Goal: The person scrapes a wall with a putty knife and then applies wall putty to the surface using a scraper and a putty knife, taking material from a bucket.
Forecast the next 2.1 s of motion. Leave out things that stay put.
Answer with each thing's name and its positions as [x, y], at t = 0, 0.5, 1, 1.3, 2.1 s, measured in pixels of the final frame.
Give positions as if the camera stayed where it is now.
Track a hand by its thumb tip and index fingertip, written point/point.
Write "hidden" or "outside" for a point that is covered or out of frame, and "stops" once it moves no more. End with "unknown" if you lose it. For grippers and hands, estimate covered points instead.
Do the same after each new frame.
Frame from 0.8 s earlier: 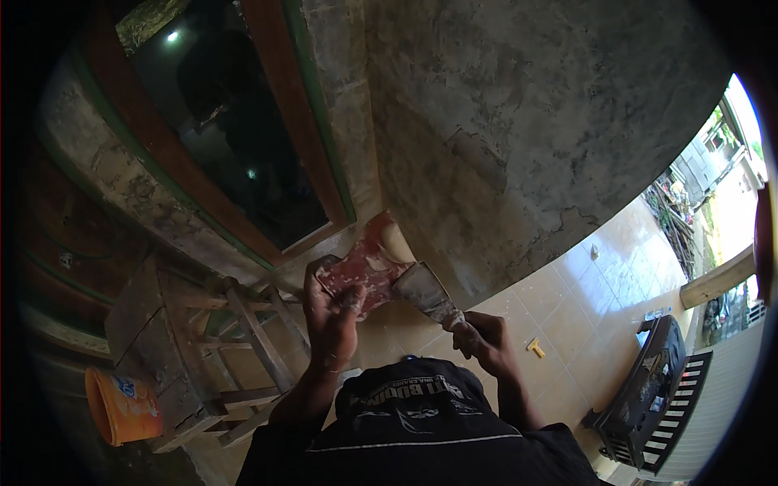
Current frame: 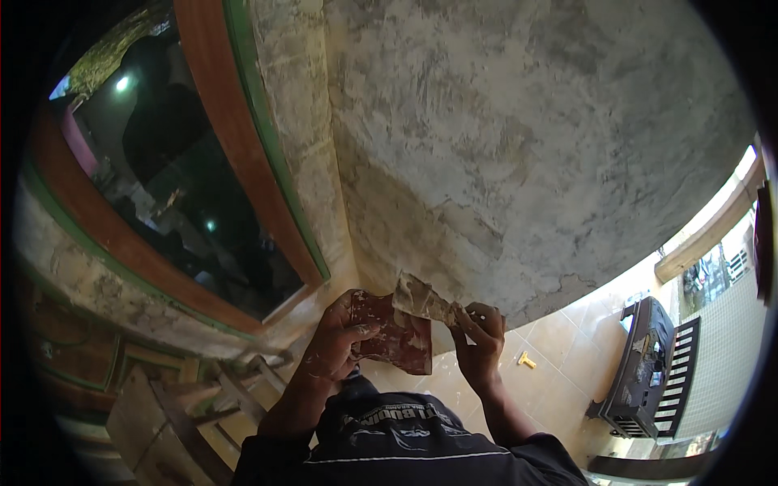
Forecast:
red plastic scraper: [391, 333] [331, 228] [308, 225] [321, 248] [246, 294]
metal putty knife: [433, 305] [436, 280] [364, 242] [362, 227] [314, 258]
left hand: [375, 326]/[376, 299] [314, 240]/[308, 215] [300, 243]/[286, 214] [305, 251]/[306, 224] [231, 303]/[227, 284]
right hand: [454, 325]/[456, 307] [440, 307]/[437, 302] [375, 266]/[371, 277] [364, 253]/[365, 249] [346, 257]/[332, 250]

